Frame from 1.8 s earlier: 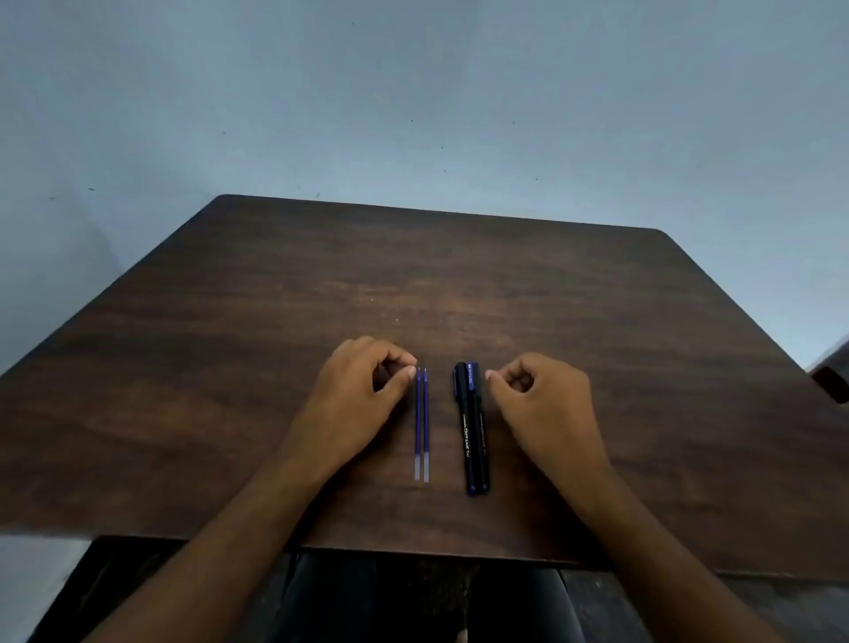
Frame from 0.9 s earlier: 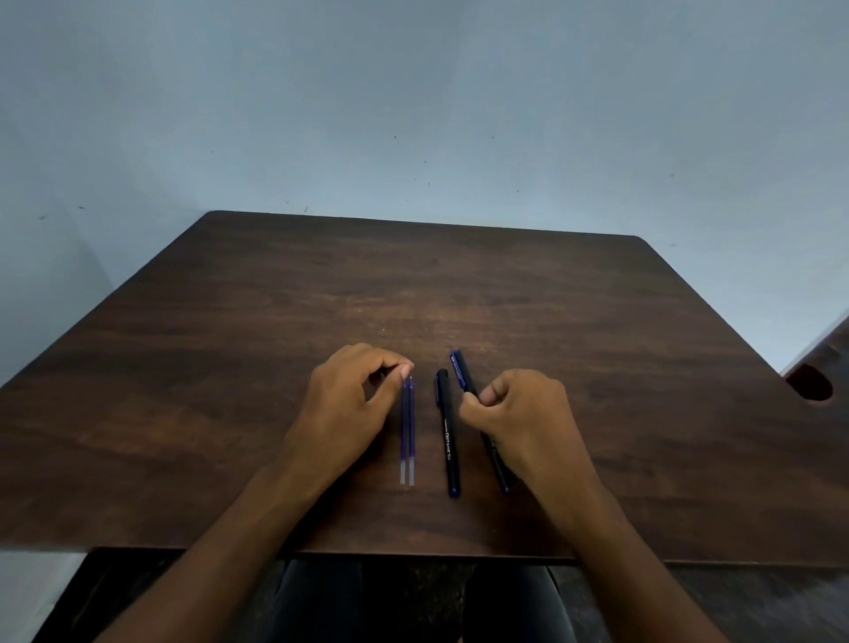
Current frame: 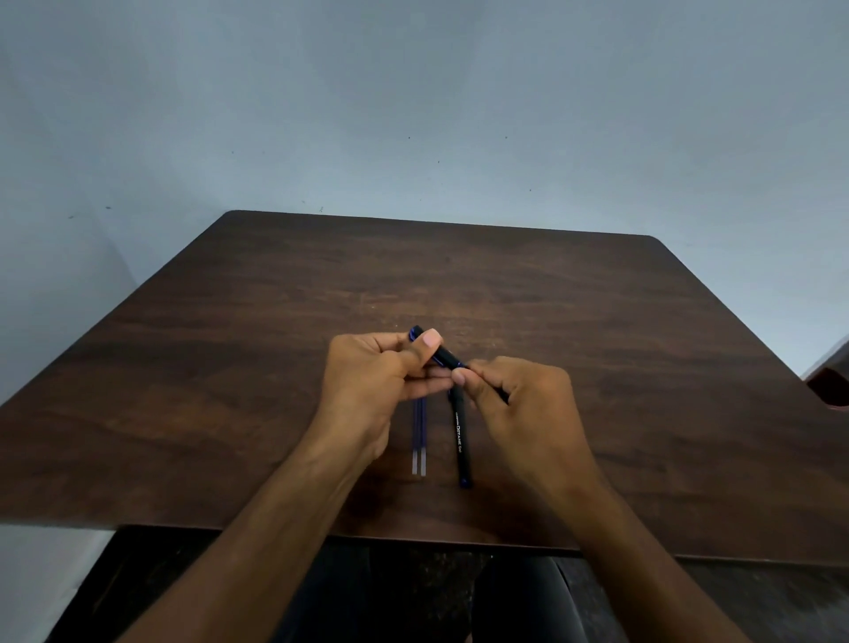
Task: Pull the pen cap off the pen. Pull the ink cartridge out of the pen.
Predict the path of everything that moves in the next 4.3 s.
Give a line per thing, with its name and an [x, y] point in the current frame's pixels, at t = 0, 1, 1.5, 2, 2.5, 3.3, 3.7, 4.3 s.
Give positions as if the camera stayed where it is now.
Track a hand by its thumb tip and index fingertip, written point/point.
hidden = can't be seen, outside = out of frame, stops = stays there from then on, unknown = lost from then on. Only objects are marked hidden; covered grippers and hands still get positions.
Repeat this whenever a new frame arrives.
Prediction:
black pen barrel: [499, 391] [508, 408] [492, 408] [474, 408] [489, 401] [489, 399] stops
black pen cap with blue clip: [430, 346] [383, 376] [379, 383] hidden hidden hidden hidden hidden
black pen grip section with blue tip: hidden [457, 362] [441, 367] [435, 358] [437, 357] [435, 352] [425, 353] [430, 346]
left hand: [436, 337]/[439, 352] [390, 365]/[385, 373] [397, 373]/[375, 381] [427, 354]/[440, 346] [434, 340]/[430, 352] [434, 356]/[449, 337] [442, 344]/[427, 359] [438, 347]/[436, 345]
right hand: [457, 369]/[463, 393] [476, 391]/[468, 406] [462, 396]/[458, 380] [455, 386]/[444, 405] [454, 383]/[442, 391] [456, 382]/[445, 395] [447, 383]/[433, 388] [449, 378]/[436, 383]

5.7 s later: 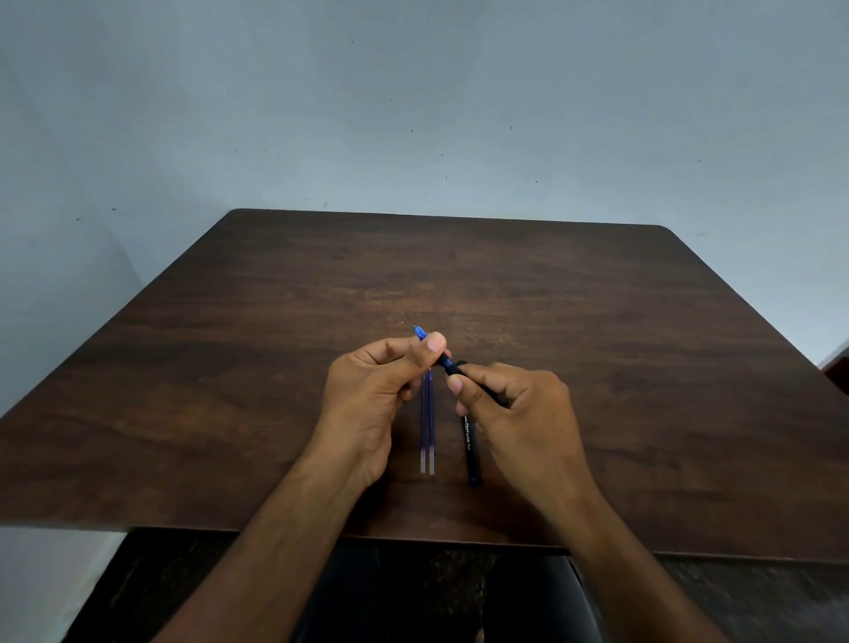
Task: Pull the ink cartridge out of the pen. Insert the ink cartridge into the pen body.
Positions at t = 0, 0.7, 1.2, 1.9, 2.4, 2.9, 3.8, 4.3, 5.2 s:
black pen barrel: [491, 394] [492, 393] [489, 401] [480, 414] [474, 427] [475, 435] [445, 407] [436, 392] [456, 400]
black pen grip section with blue tip: [431, 345] [432, 344] [412, 325] [371, 412] [375, 413] [375, 416] hidden hidden hidden
blue ink cartridge: hidden hidden [441, 364] [439, 369] [435, 373] [438, 374] [468, 342] [506, 342] [570, 415]
left hand: [445, 340]/[442, 350] [447, 335]/[435, 348] [424, 315]/[413, 328] [390, 419]/[374, 413] [396, 424]/[372, 409] [393, 427]/[371, 402] [465, 393]/[441, 366] [453, 392]/[450, 371] [478, 398]/[474, 375]
right hand: [455, 377]/[441, 375] [453, 378]/[449, 361] [454, 380]/[448, 374] [451, 382]/[444, 380] [449, 384]/[442, 384] [450, 383]/[443, 385] [463, 349]/[459, 352] [519, 329]/[510, 333] [554, 387]/[563, 401]

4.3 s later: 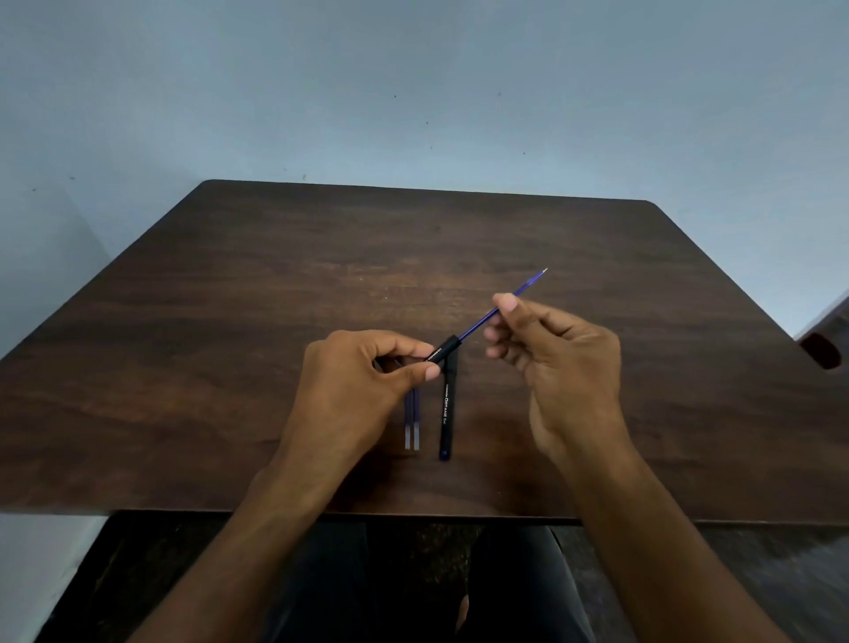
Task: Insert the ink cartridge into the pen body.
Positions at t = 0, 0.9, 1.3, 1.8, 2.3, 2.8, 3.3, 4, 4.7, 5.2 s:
black pen barrel: [419, 367] [440, 375] [438, 375] [436, 374] [385, 361] [365, 363] [355, 364] [341, 366] [326, 365] [331, 374]
blue ink cartridge: [491, 314] [557, 390] [557, 393] [557, 396] [557, 396] [557, 396] [553, 396] stops
blue ink cartridge: [417, 402] [417, 402] [417, 402] [417, 402] [417, 402] [417, 402] [417, 402] [417, 402] [419, 402] [418, 375]
left hand: [437, 367]/[433, 345] [462, 372]/[458, 349] [460, 371]/[456, 348] [456, 373]/[456, 350] [409, 358]/[404, 335] [387, 358]/[382, 338] [375, 361]/[370, 339] [362, 361]/[355, 340] [345, 360]/[339, 339] [345, 368]/[338, 348]
right hand: [504, 302]/[495, 306] [539, 362]/[547, 375] [536, 364]/[550, 374] [538, 369]/[557, 378] [524, 366]/[563, 374] [519, 368]/[567, 378] [454, 359]/[467, 372] [410, 368]/[429, 369] [418, 368]/[426, 362] [395, 346]/[429, 345]

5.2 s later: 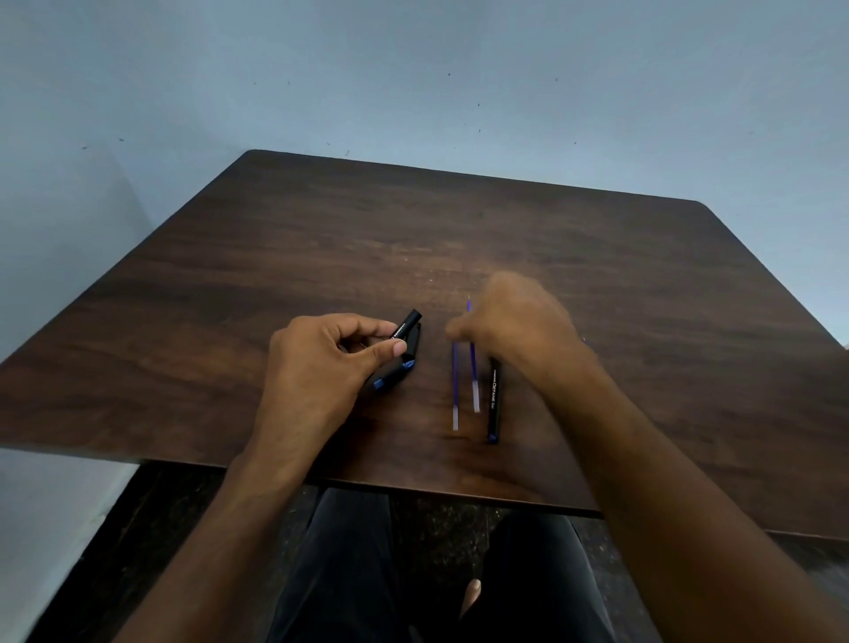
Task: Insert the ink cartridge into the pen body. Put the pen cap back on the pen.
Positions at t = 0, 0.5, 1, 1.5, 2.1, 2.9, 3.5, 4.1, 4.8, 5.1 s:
black pen barrel: [386, 349] [388, 358] [386, 354] [389, 350] [389, 348] [367, 344] [345, 341] [346, 340] [357, 341] [363, 342]
black pen grip section with blue tip: [393, 375] [393, 375] [393, 375] [393, 375] [393, 375] [393, 375] [393, 375] [406, 368] [479, 316] [477, 317]
blue ink cartridge: [474, 357] [481, 285] [477, 279] [469, 282] [426, 316] [400, 324] [383, 319] [384, 319] [400, 326] [406, 329]
left hand: [401, 344]/[395, 324] [409, 352]/[403, 338] [408, 350]/[402, 335] [410, 345]/[405, 331] [408, 343]/[405, 332] [390, 340]/[390, 326] [362, 337]/[367, 317] [359, 337]/[364, 316] [371, 342]/[381, 326] [375, 344]/[385, 329]
right hand: [445, 328]/[481, 328] [489, 266]/[493, 280] [491, 261]/[488, 278] [482, 265]/[481, 281] [433, 307]/[437, 320] [434, 294]/[437, 310] [413, 354]/[406, 342] [396, 371]/[386, 359] [464, 318]/[455, 308] [462, 319]/[453, 311]

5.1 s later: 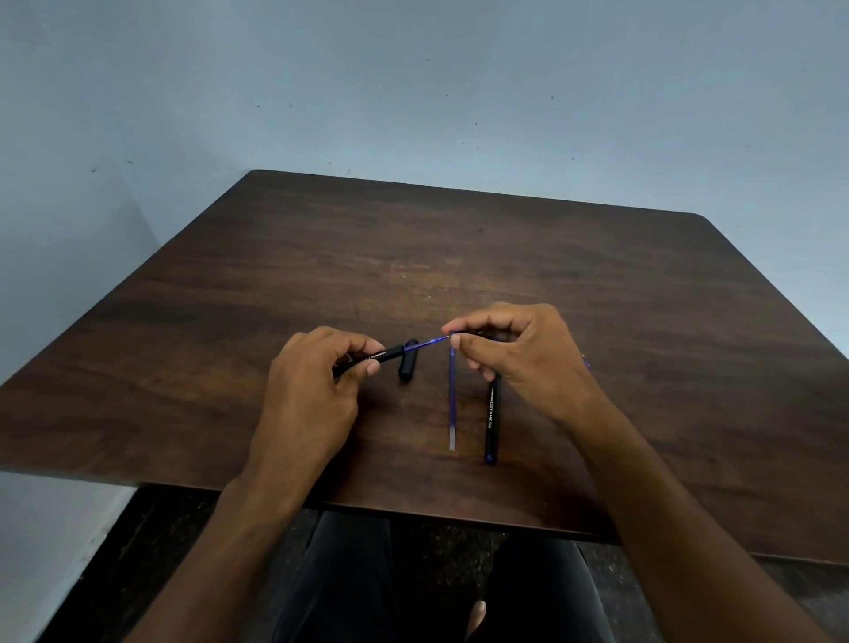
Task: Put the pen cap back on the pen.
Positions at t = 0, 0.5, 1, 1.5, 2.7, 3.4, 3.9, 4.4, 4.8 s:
black pen grip section with blue tip: [474, 335] [467, 344] [445, 357] [443, 357] [427, 354] stops
left hand: [371, 364]/[381, 349] [374, 368]/[384, 356] [387, 373]/[396, 357] [387, 371]/[396, 355] [371, 367]/[383, 353] [367, 369]/[380, 354] [374, 367]/[386, 352] stops
right hand: [457, 338]/[449, 330] [445, 352]/[431, 334] [426, 370]/[415, 336] [420, 362]/[421, 326] [435, 363]/[434, 345] [429, 368]/[433, 346] [431, 338]/[442, 365] [436, 335]/[454, 369] [435, 344]/[443, 358]

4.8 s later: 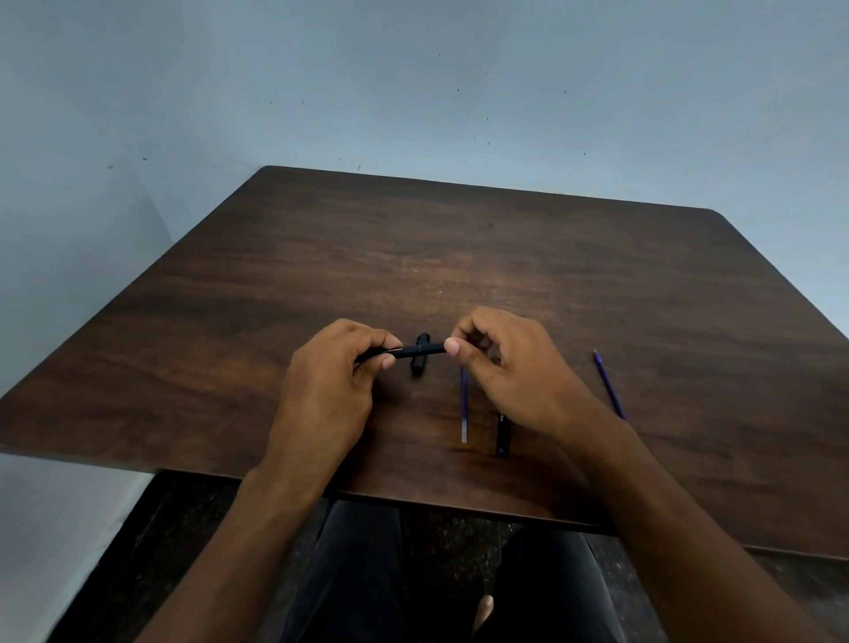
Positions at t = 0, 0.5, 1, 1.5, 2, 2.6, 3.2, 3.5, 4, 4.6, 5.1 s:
black pen barrel: [373, 355] [374, 354] [343, 340] [349, 340] [354, 339] [363, 343] [373, 350] [370, 349] [378, 347] [375, 345] [375, 373]
black pen cap with blue clip: [421, 355] [421, 355] [421, 355] [422, 358] [466, 333] [467, 338] [457, 346] [442, 342] [447, 339] [444, 335] [428, 335]
black pen grip section with blue tip: [439, 347] [437, 344] [406, 328] [411, 329] [417, 330] [424, 338] hidden hidden hidden hidden hidden
left hand: [387, 356]/[400, 341] [381, 357]/[394, 339] [345, 342]/[360, 323] [352, 342]/[368, 322] [356, 340]/[372, 324] [365, 345]/[381, 330] [377, 355]/[392, 337] [372, 354]/[388, 336] [379, 349]/[392, 338] [378, 348]/[392, 335] [400, 366]/[393, 341]
right hand: [447, 339]/[455, 353] [448, 322]/[458, 354] [440, 350]/[425, 325] [424, 360]/[406, 336] [453, 342]/[450, 311] [453, 345]/[443, 312] [439, 359]/[434, 329] [447, 349]/[447, 321] [452, 342]/[441, 329] [449, 338]/[436, 328] [433, 337]/[421, 311]

